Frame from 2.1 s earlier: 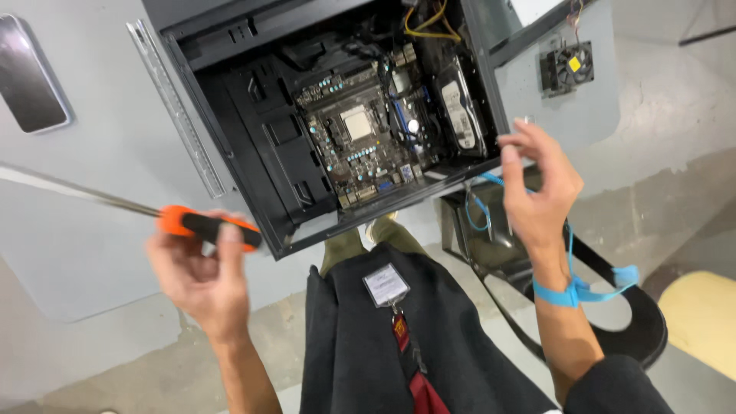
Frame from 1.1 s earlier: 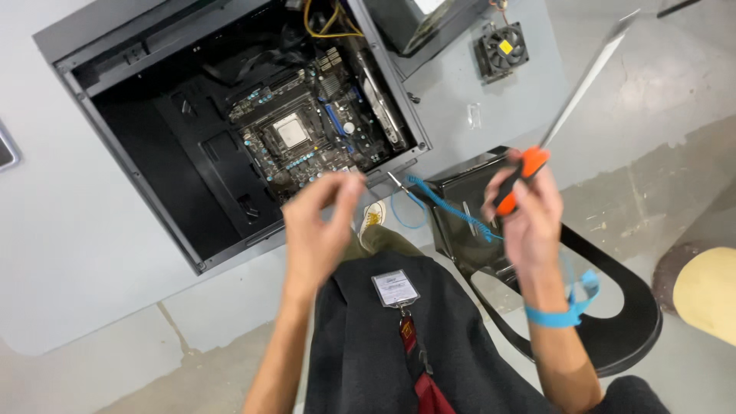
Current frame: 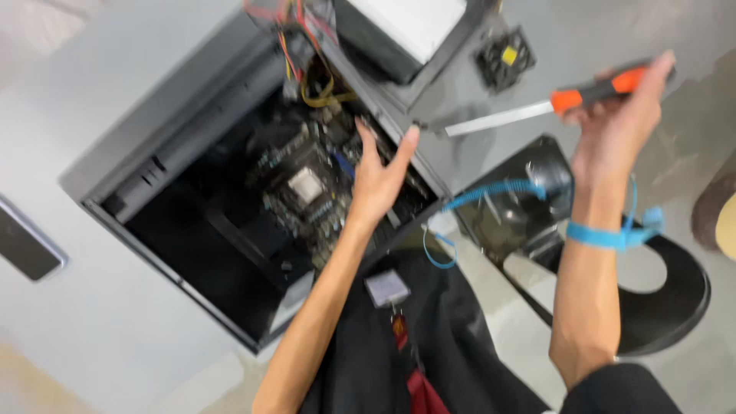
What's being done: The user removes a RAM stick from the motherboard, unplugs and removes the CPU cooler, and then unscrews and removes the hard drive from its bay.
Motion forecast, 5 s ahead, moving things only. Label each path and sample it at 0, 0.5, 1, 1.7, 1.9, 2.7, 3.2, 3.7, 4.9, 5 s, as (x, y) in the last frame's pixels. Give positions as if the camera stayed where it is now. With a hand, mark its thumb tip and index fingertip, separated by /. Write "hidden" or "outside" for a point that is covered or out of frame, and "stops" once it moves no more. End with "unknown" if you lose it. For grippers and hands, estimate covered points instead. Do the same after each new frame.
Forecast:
orange and black screwdriver: (558, 103) (504, 90) (483, 106) (481, 106) (482, 107) (480, 107) (481, 103) (477, 105) (497, 109) (497, 110)
left hand: (412, 139)/(358, 125) (410, 138)/(361, 125) (393, 145)/(356, 136) (392, 145)/(354, 137) (392, 146)/(354, 137) (398, 144)/(356, 136) (394, 146)/(355, 137) (396, 145)/(357, 135) (402, 145)/(381, 126) (403, 144)/(383, 126)
right hand: (664, 75)/(596, 92) (565, 54)/(531, 76) (535, 67)/(507, 85) (530, 66)/(502, 85) (531, 65)/(502, 85) (528, 66)/(500, 86) (531, 61)/(504, 79) (522, 66)/(497, 83) (525, 113)/(504, 84) (529, 110)/(504, 89)

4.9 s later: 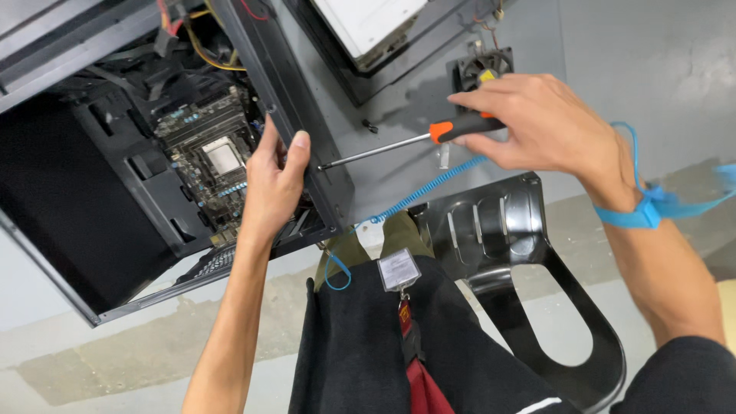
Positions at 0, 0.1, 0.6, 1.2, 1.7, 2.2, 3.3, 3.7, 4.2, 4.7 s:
small metal screw: (320, 168) (319, 167) (317, 168) (318, 168) (318, 169) (318, 168) (320, 166) (320, 167) (322, 169) (336, 163)
left hand: (301, 143)/(295, 110) (301, 142)/(296, 111) (300, 143)/(297, 113) (299, 143)/(297, 114) (294, 143)/(271, 112) stops
right hand: (463, 149)/(455, 105) (466, 147)/(454, 111) (483, 115)/(450, 112) (421, 150)/(418, 117) (410, 148)/(416, 143) (392, 150)/(396, 149) (370, 151)/(376, 152) (365, 162)/(374, 156) (363, 159)/(373, 162) (381, 161)/(388, 163)

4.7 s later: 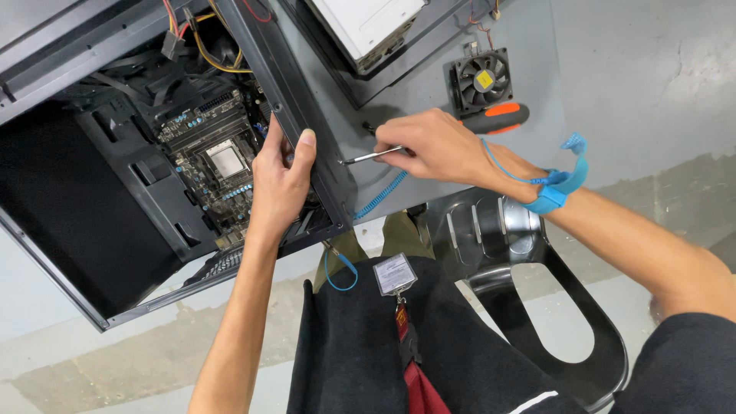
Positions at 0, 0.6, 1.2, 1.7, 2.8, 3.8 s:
orange and black screwdriver: (440, 136) (464, 174) (449, 177) (448, 183) (440, 180) (440, 186)
small metal screw: (342, 162) (360, 144) (359, 145) (358, 143) hidden hidden
right hand: (385, 159)/(392, 161) (399, 167)/(367, 149) (383, 167)/(363, 149) (393, 172)/(363, 151) (363, 158)/(363, 155) (396, 133)/(400, 147)

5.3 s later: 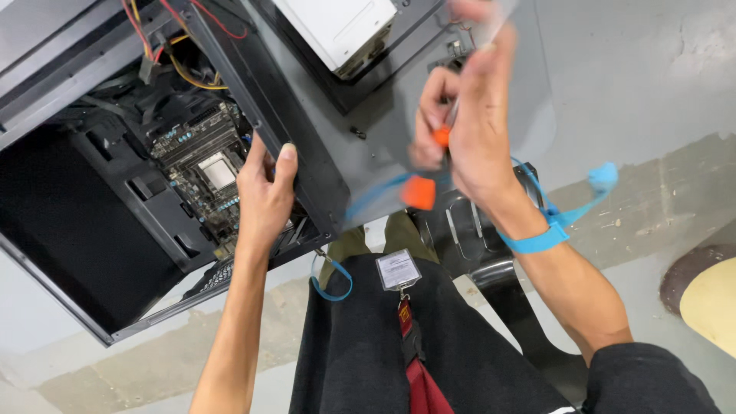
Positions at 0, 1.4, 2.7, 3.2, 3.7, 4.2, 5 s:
orange and black screwdriver: (444, 132) (408, 104) (403, 97) (409, 92) (405, 69) (406, 69) (406, 83)
right hand: (480, 67)/(444, 33) (368, 126)/(383, 135) (400, 110)/(388, 118) (352, 129)/(359, 121) (354, 110)/(360, 125) (337, 129)/(345, 125) (327, 134)/(314, 125)

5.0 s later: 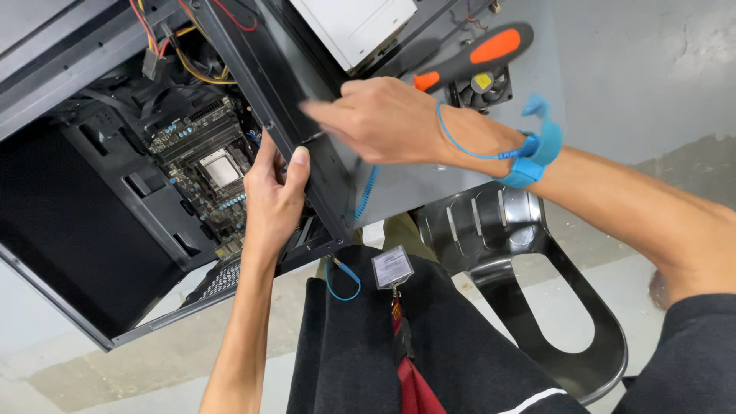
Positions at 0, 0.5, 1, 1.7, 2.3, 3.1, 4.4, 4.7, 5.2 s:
orange and black screwdriver: (423, 83) (426, 95) (419, 77) (423, 85) (424, 84) (467, 125) (466, 134) stops
left hand: (302, 156)/(300, 133) (301, 156)/(298, 130) (303, 156)/(300, 132) (296, 157)/(272, 123) (299, 159)/(277, 126) (297, 154)/(272, 122) stops
right hand: (338, 134)/(325, 126) (336, 134)/(339, 134) (329, 138)/(344, 137) (328, 136)/(331, 140) (323, 126)/(331, 141) (388, 153)/(383, 146) (381, 159)/(388, 155) (376, 161)/(381, 154) (378, 155)/(373, 149)

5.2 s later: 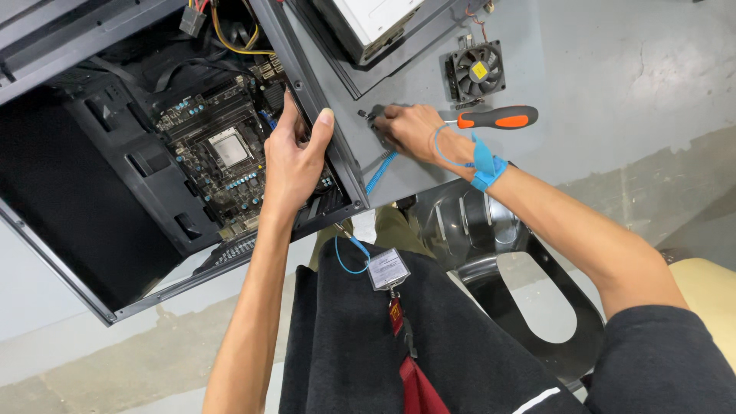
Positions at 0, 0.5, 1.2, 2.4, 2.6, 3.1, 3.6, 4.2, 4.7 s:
orange and black screwdriver: (462, 121) (464, 120) (476, 122) (428, 182) stops
hard drive: hidden hidden (311, 136) (319, 127) (325, 123) (329, 134) (332, 124) (302, 151) (272, 158)
left hand: (327, 118)/(292, 94) (326, 118)/(291, 92) (310, 126)/(282, 84) (298, 114)/(303, 96) (302, 119)/(308, 102) (306, 102)/(305, 114) (332, 111)/(311, 111) (282, 98)/(310, 111) (270, 121)/(294, 154)
right hand: (384, 141)/(379, 136) (386, 147)/(384, 140) (401, 95)/(393, 80) (313, 173)/(344, 162) (332, 169)/(365, 161) (339, 169)/(367, 161) (338, 170)/(367, 158) (321, 160)/(352, 164) (431, 80)/(383, 122)

